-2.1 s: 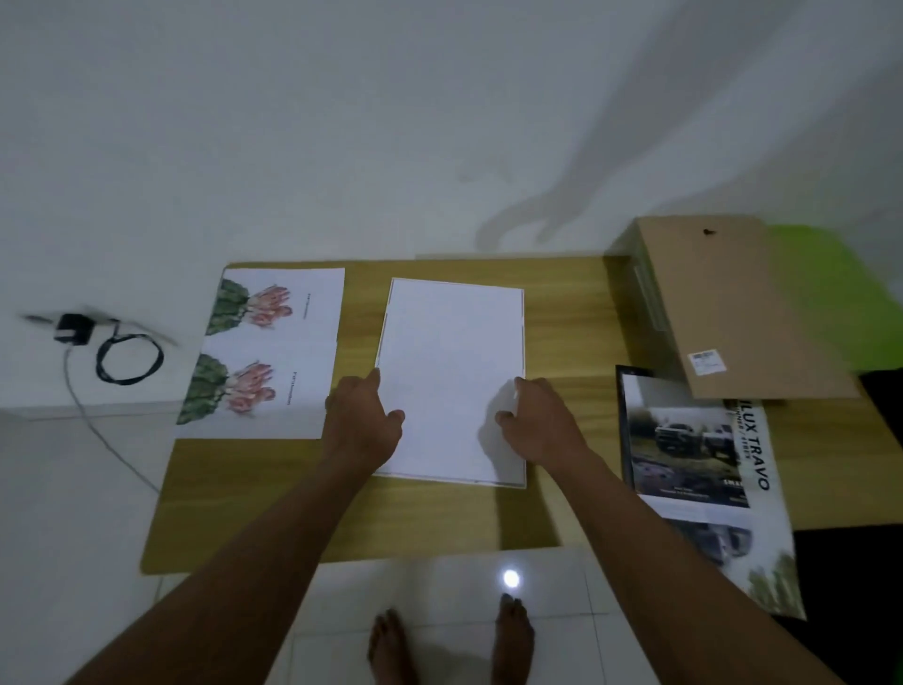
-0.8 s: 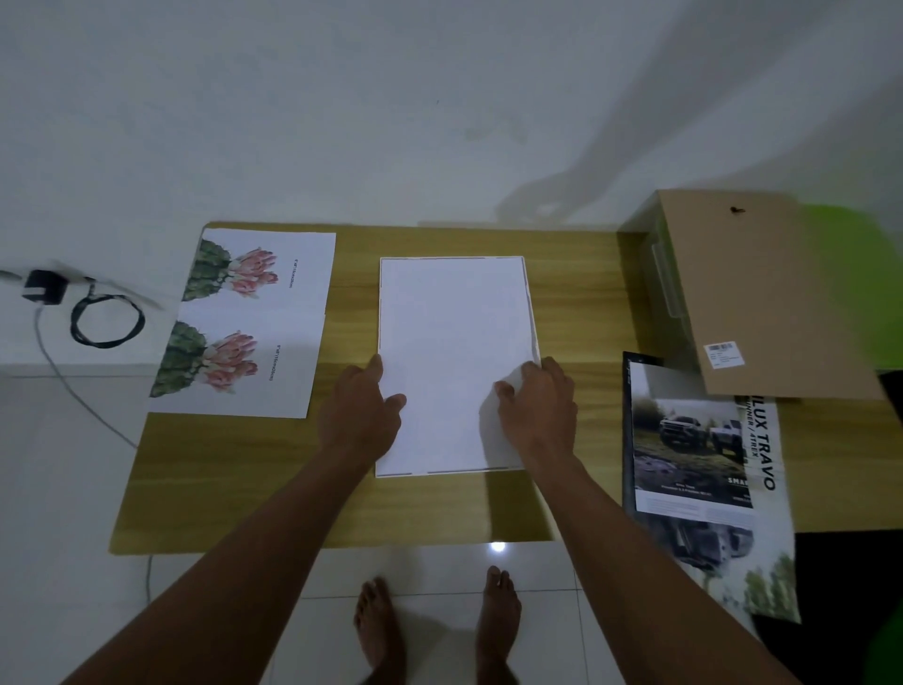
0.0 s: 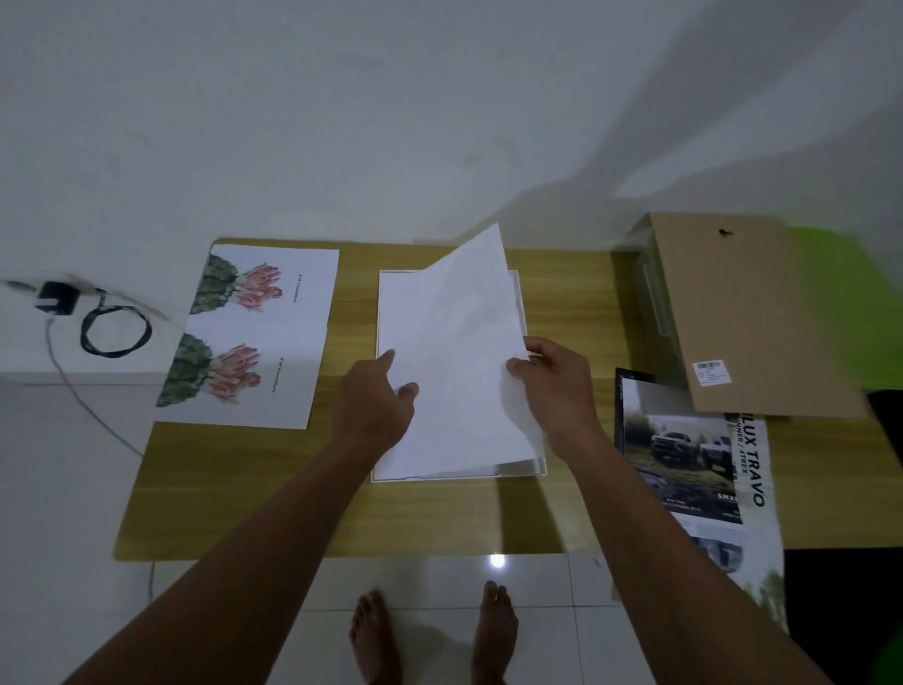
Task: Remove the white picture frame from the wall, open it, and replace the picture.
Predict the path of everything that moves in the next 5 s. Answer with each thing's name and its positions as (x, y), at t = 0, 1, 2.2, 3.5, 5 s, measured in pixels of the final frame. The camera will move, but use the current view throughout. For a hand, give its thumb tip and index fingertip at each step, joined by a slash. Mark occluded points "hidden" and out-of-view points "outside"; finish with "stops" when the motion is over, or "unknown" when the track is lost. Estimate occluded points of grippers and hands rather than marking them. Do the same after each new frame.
Document Frame A4 insert sheet: (459, 360) (542, 225) (682, 540) (682, 506) (682, 506)
pink cactus flower print: (251, 333) (251, 333) (251, 333) (251, 333) (232, 341)
left hand: (413, 380)/(386, 346) (479, 324)/(466, 289) (624, 511)/(612, 455) (375, 417)/(354, 382) (177, 338)/(193, 311)
right hand: (513, 362)/(510, 343) (528, 249)/(509, 256) (756, 503)/(767, 477) (474, 405)/(477, 374) (191, 264)/(209, 271)

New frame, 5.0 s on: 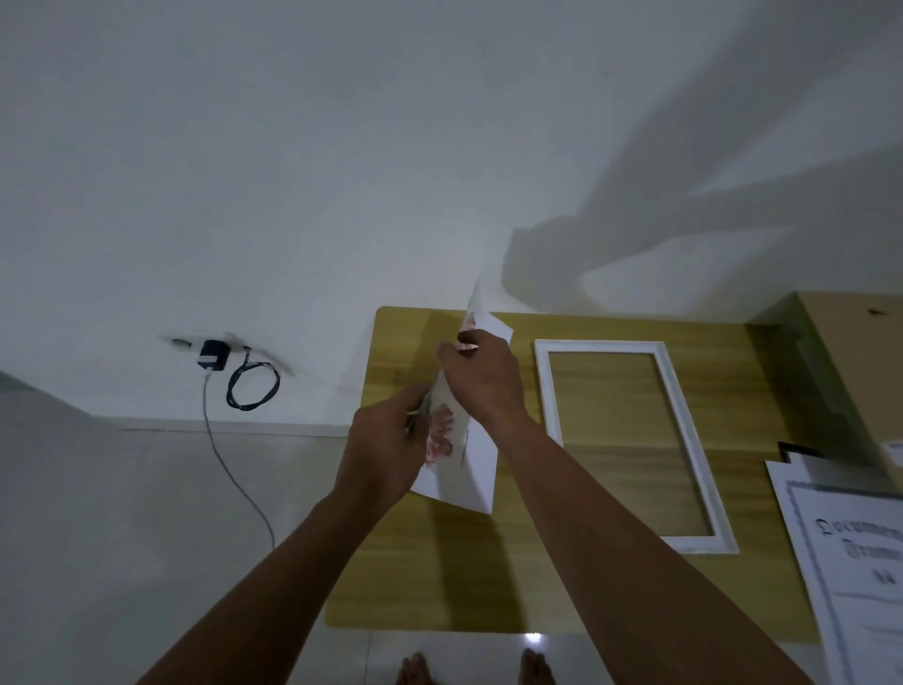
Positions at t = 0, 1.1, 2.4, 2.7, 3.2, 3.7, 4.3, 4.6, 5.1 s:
pink cactus flower print: (463, 410) (637, 443) (630, 438) (627, 437) (627, 437) (627, 437) (627, 437) (627, 437) hidden
brown backing board: (864, 370) (864, 370) (864, 370) (864, 370) (864, 370) outside (841, 404) (706, 422) (623, 428)
left hand: (429, 408)/(438, 382) (590, 424)/(569, 398) (606, 452)/(576, 400) (666, 426)/(628, 389) outside/(863, 365) outside/(861, 375) (827, 433)/(797, 382) (673, 462)/(654, 406) (597, 476)/(569, 422)
right hand: (443, 340)/(445, 345) (694, 416)/(699, 397) (666, 431)/(666, 400) (711, 424)/(712, 393) outside outside outside (811, 463)/(806, 427) (701, 463)/(708, 420)

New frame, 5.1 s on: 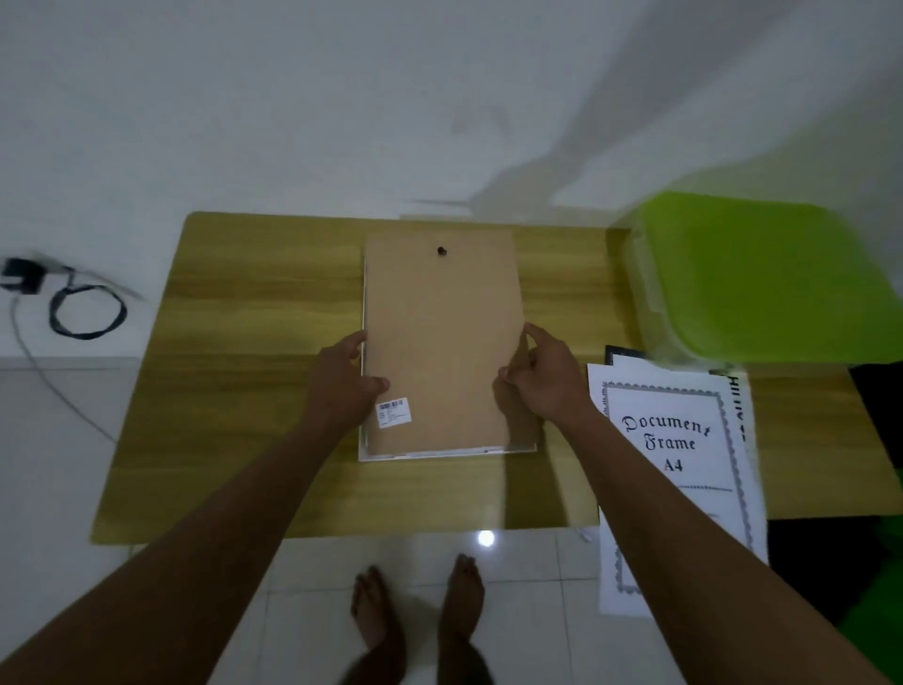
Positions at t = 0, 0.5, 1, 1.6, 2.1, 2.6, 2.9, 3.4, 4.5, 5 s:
white picture frame: (444, 353) (445, 350) (442, 352) (443, 350) (446, 356) (446, 356) (443, 346) (441, 338) (508, 308) (632, 257)
pink cactus flower print: hidden hidden hidden hidden hidden hidden hidden hidden (496, 290) (591, 231)
left hand: (387, 388)/(369, 335) (393, 390)/(392, 357) (398, 388)/(389, 356) (436, 428)/(383, 339) (438, 425)/(393, 345) (438, 414)/(419, 335) (416, 383)/(372, 346) (390, 378)/(387, 345) (523, 403)/(484, 311) (406, 115)/outside
right hand: (502, 371)/(520, 328) (492, 389)/(508, 360) (503, 390)/(513, 362) (494, 398)/(513, 351) (478, 393)/(492, 349) (479, 396)/(493, 323) (474, 390)/(510, 331) (470, 371)/(501, 315) (586, 235)/(618, 190) outside

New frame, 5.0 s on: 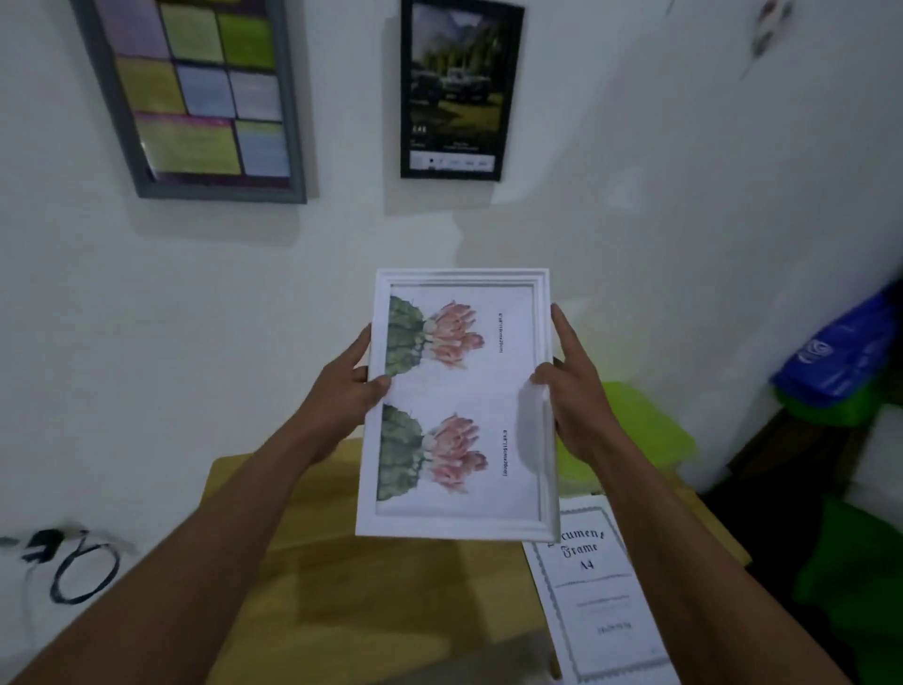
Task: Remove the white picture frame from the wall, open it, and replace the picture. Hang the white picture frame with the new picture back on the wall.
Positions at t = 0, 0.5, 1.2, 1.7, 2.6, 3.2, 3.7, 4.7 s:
white picture frame: (460, 403) (605, 259) (694, 90) (675, 81) (670, 90) (667, 90) (668, 90) (677, 75)
pink cactus flower print: (456, 400) (597, 260) (687, 91) (669, 82) (666, 91) (664, 90) (666, 90) (674, 72)
left hand: (391, 376)/(380, 316) (546, 224)/(535, 140) (651, 70)/outside (638, 64)/outside (629, 78)/outside (625, 83)/(630, 1) (631, 82)/outside (618, 295)/(594, 284)
right hand: (537, 382)/(544, 309) (671, 260)/(713, 172) (742, 87)/(790, 8) (719, 73)/(763, 3) (720, 80)/(756, 22) (717, 90)/(753, 38) (718, 88)/(752, 37) (693, 288)/(693, 274)

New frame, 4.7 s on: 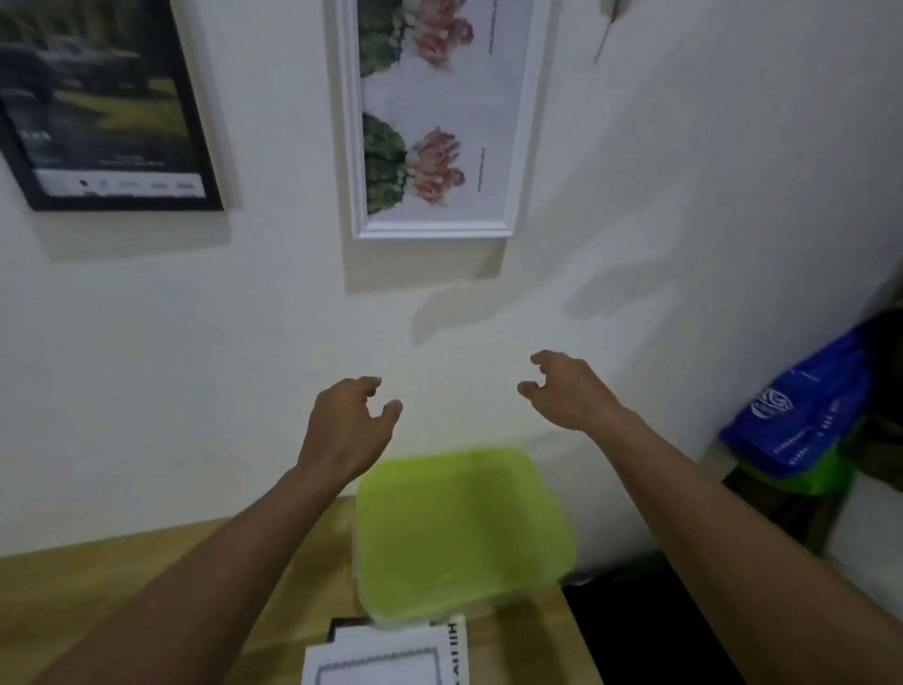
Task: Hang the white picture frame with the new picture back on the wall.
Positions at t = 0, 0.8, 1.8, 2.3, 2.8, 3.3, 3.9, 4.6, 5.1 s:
Document Frame A4 insert sheet: (378, 667) (378, 667) (378, 667) (378, 667) (378, 667) (378, 667) outside outside outside
green plastic lid: (460, 530) (468, 536) (234, 598) (87, 644) stops
stack of car brochures: (454, 650) (454, 650) (454, 650) (454, 650) (454, 650) (454, 650) (392, 648) (386, 666) (395, 649)
left hand: (398, 402)/(378, 381) (402, 579)/(372, 558) (106, 671)/(89, 612) outside outside outside outside outside outside
right hand: (522, 383)/(536, 357) (539, 547)/(560, 531) (325, 610)/(366, 548) (173, 658)/(200, 599) (159, 654)/(218, 601) outside/(345, 684) outside outside outside

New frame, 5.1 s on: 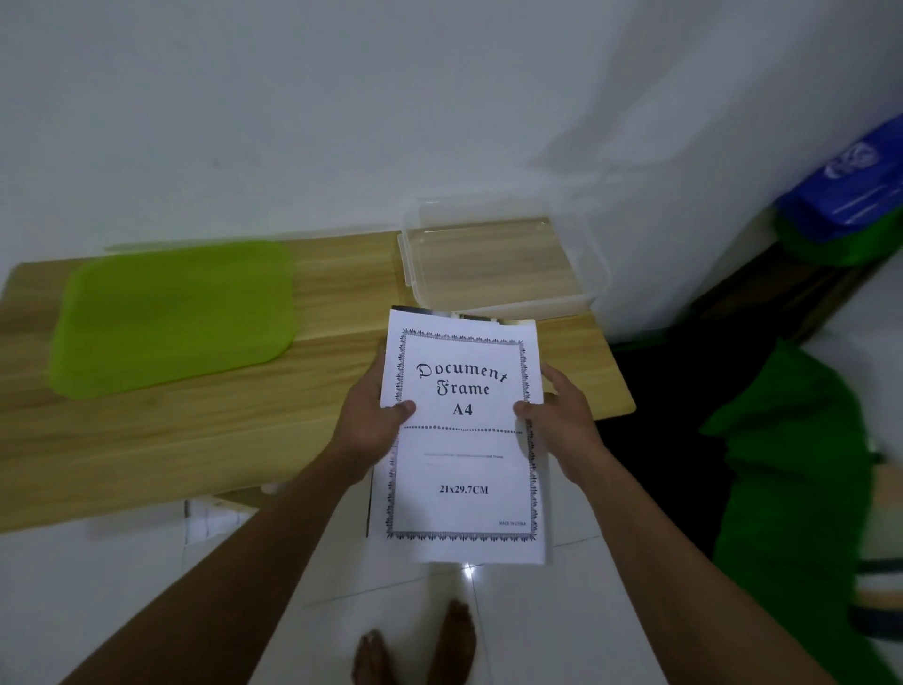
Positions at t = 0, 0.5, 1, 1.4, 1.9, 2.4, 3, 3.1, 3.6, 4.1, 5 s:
Document Frame A4 insert sheet: (463, 434) (488, 350) (538, 256) (522, 260) (498, 274) stops
green plastic lid: (175, 316) (175, 316) (175, 316) (175, 316) (175, 316) (175, 316) (175, 316) (192, 314) (182, 309) (273, 265) (506, 252)
left hand: (408, 411)/(406, 349) (433, 320)/(429, 274) (439, 274)/(406, 233) (454, 307)/(411, 234) (446, 312)/(409, 226) (429, 271)/(387, 237) (124, 308)/(89, 285) (113, 328)/(65, 306) (90, 320)/(59, 308) (176, 282)/(146, 250) (445, 266)/(418, 241)
right hand: (520, 405)/(529, 361) (546, 324)/(559, 257) (551, 221)/(527, 180) (512, 217)/(473, 197) (484, 233)/(456, 216) (457, 210)/(448, 199) (273, 280)/(296, 277) (269, 299)/(292, 296) (261, 306)/(290, 285) (365, 255)/(380, 223) (588, 248)/(591, 222)

